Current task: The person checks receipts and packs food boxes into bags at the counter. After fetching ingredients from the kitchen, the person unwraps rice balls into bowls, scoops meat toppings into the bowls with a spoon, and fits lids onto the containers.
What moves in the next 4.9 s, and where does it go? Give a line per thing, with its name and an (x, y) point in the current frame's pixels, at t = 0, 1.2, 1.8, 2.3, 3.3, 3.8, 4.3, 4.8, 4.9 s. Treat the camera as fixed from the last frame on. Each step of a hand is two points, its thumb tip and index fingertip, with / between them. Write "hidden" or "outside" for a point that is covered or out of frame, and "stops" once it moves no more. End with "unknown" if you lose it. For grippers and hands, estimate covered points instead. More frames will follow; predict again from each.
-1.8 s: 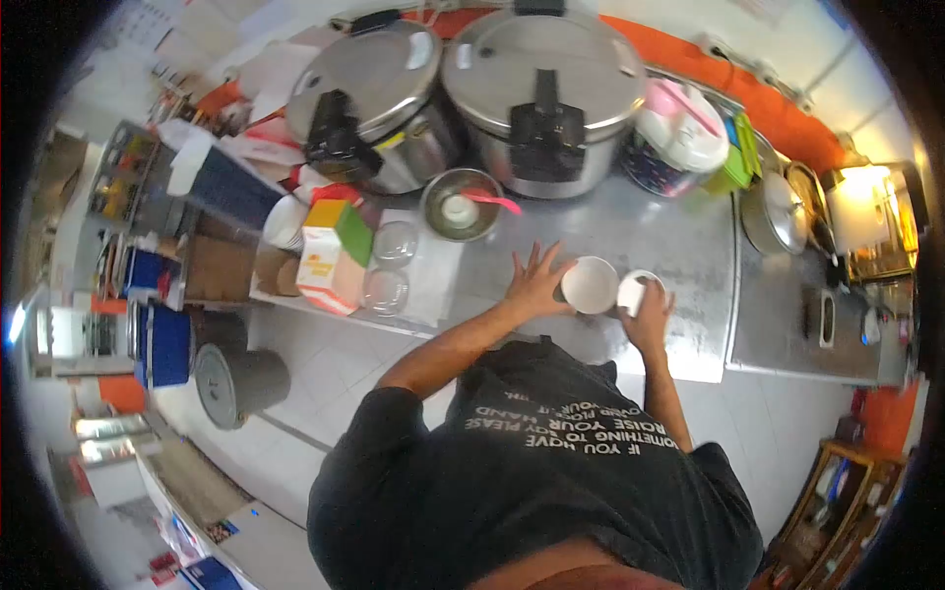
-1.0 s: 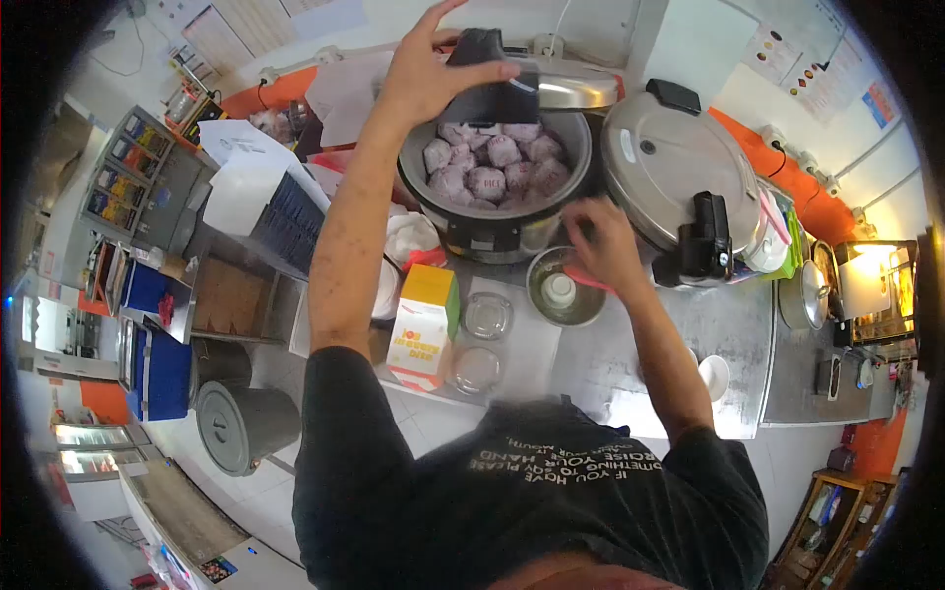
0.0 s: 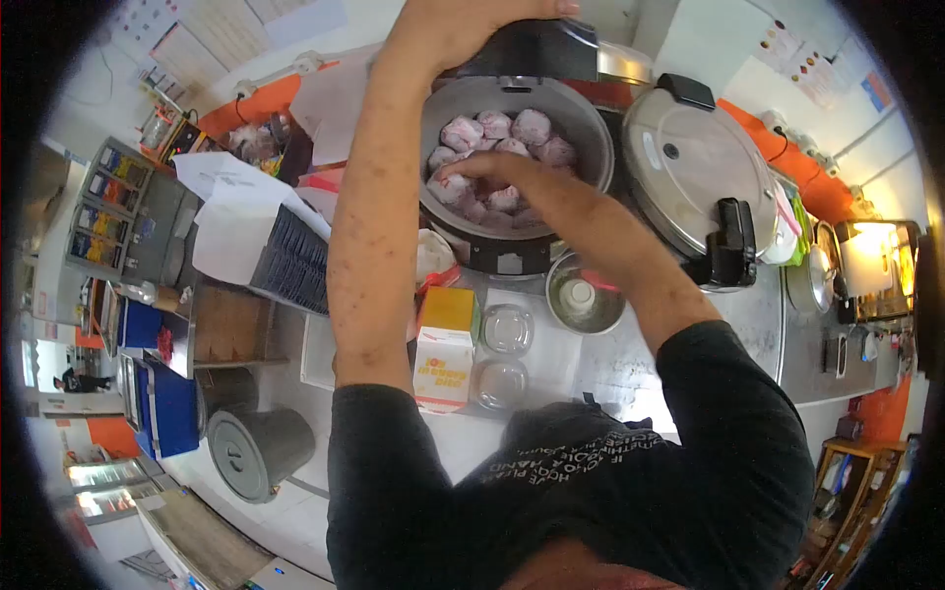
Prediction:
steel rice cooker lid with black handle: (532, 49) (505, 146) stops
brown rice ball: hidden (657, 386) (705, 373) (717, 372) (687, 360) (693, 359) (714, 351) (710, 341) (711, 338)
brown rice ball: hidden (727, 388) (746, 383) (756, 381) stops
pink-printed paper wrapper: hidden (662, 388) (711, 381) (725, 380) (693, 364) (700, 363) (720, 354) (713, 333) (715, 330)
pink-printed paper wrapper: hidden (727, 388) (746, 383) (756, 381) stops
left hand: (568, 6)/outside (669, 382)/(672, 374) (717, 387)/(713, 374) (733, 382)/(724, 371) (699, 387)/(694, 355) (706, 382)/(693, 347) (730, 375)/(720, 344) (718, 341)/(710, 332) (718, 340)/(709, 329)
right hand: (439, 180)/(447, 180) (734, 403)/(729, 384) (756, 374)/(760, 355) (750, 381)/(742, 372) (717, 357)/(718, 352) (712, 357)/(713, 351) (732, 349)/(728, 343) (740, 344)/(737, 339) (744, 339)/(739, 336)

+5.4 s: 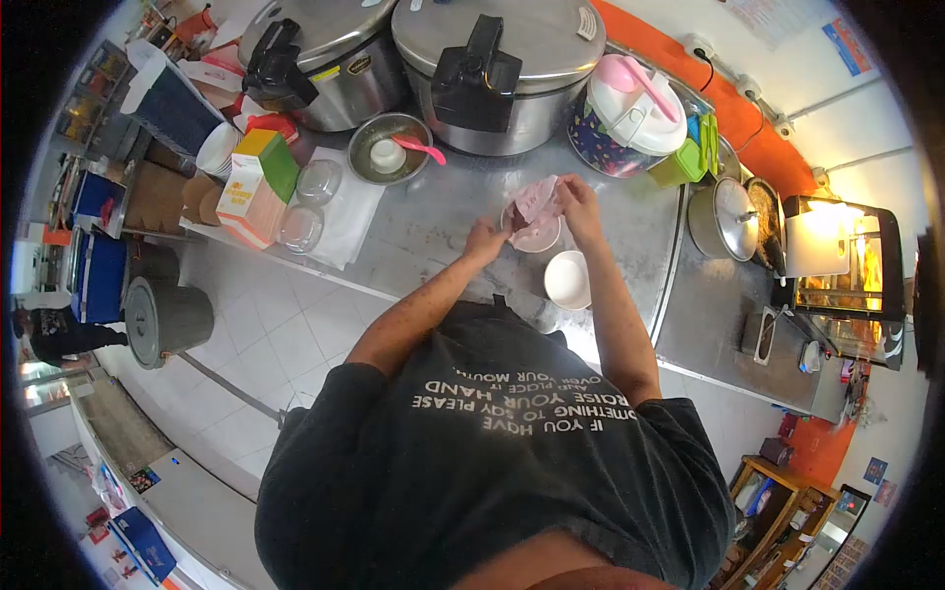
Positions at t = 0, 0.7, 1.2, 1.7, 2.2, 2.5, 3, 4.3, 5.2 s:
brown rice ball: (606, 300) (606, 300) (606, 300) (606, 300) (606, 300) (625, 295) (581, 267) (569, 283) (573, 284)
pink-printed paper wrapper: (536, 205) (570, 174) (456, 203) (431, 224) stops
pink-printed paper wrapper: (606, 300) (606, 300) (606, 300) (606, 300) (606, 300) (625, 295) (584, 268) (574, 280) (552, 226)
left hand: (503, 232)/(491, 218) (514, 232)/(500, 217) (447, 209)/(453, 206) (247, 116)/(245, 119) (383, 122)/(377, 113) (532, 236)/(535, 223) (567, 268)/(577, 252) (552, 270)/(550, 277) (513, 217)/(543, 230)
right hand: (558, 183)/(553, 186) (633, 170)/(625, 164) (529, 231)/(529, 229) (544, 214)/(546, 210) (593, 322)/(629, 309) (612, 298)/(631, 298) (590, 284)/(602, 263) (602, 278)/(602, 275) (525, 298)/(522, 288)

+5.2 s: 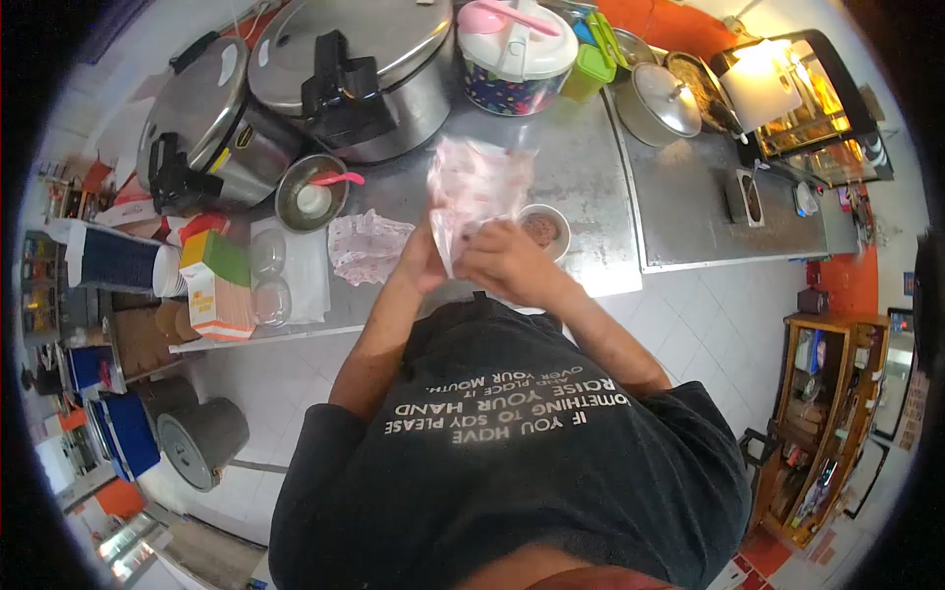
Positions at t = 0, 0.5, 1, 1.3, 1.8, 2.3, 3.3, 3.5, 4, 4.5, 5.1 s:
pink-printed paper wrapper: (477, 192) (366, 237) (358, 246) stops
light pink rice paddle: (496, 16) (496, 16) (493, 2) (478, 169) (467, 170) (467, 182) (553, 218) (554, 219) (544, 225) (542, 230) (530, 29)
left hand: (432, 203)/(470, 199) (356, 243)/(334, 235) (397, 225)/(384, 212) (457, 224)/(442, 213) (457, 223)/(453, 212) (458, 219)/(454, 212) (522, 252)/(520, 246) (519, 252)/(517, 245) (517, 249)/(516, 246) (514, 248)/(511, 241) (446, 264)/(443, 255)
right hand: (475, 274)/(467, 266) (499, 125)/(502, 117) (524, 21)/(523, 5) (509, 166)/(504, 155) (482, 181)/(480, 175) (490, 183)/(486, 177) (572, 230)/(572, 223) (578, 226)/(579, 219) (571, 228)/(570, 223) (571, 229)/(568, 221) (573, 69)/(568, 57)

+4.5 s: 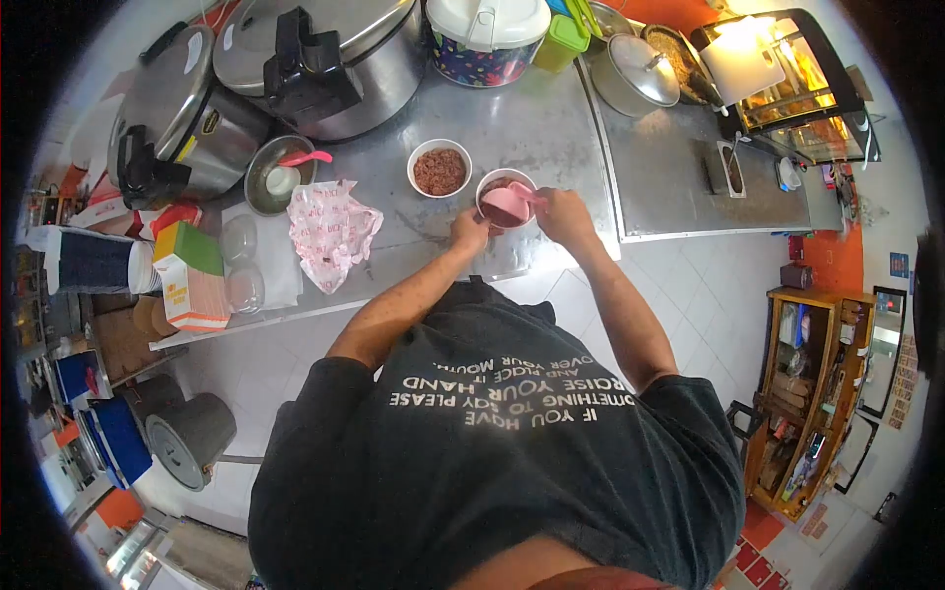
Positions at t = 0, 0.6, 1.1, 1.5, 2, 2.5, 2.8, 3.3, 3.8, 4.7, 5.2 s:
light pink rice paddle: (514, 199) outside outside stops
white round divided insert lid: hidden hidden hidden hidden (201, 299) (278, 289) (286, 289) (308, 240) (415, 166) (422, 160) (422, 160)
small stack of white round lids: (143, 265) (143, 265) (143, 265) (143, 266) (249, 296) (309, 290) (314, 291) (313, 297) (307, 298) (317, 294) (362, 280)
left hand: (487, 220)/(484, 212) (416, 238)/(413, 229) (176, 300)/(160, 300) (136, 270)/(132, 270) (234, 276)/(236, 265) (293, 263)/(307, 234) (303, 263)/(314, 232) (292, 267)/(290, 227) (275, 270)/(292, 249) (297, 289)/(306, 220) (343, 266)/(341, 203)
right hand: (544, 197)/(541, 189) (542, 34)/(538, 23) outside (483, 62)/(493, 49) (241, 291)/(248, 292) (305, 275)/(306, 284) (307, 272)/(305, 281) (365, 209)/(356, 213) (412, 199)/(418, 182) (310, 294)/(312, 299) (385, 233)/(382, 241)

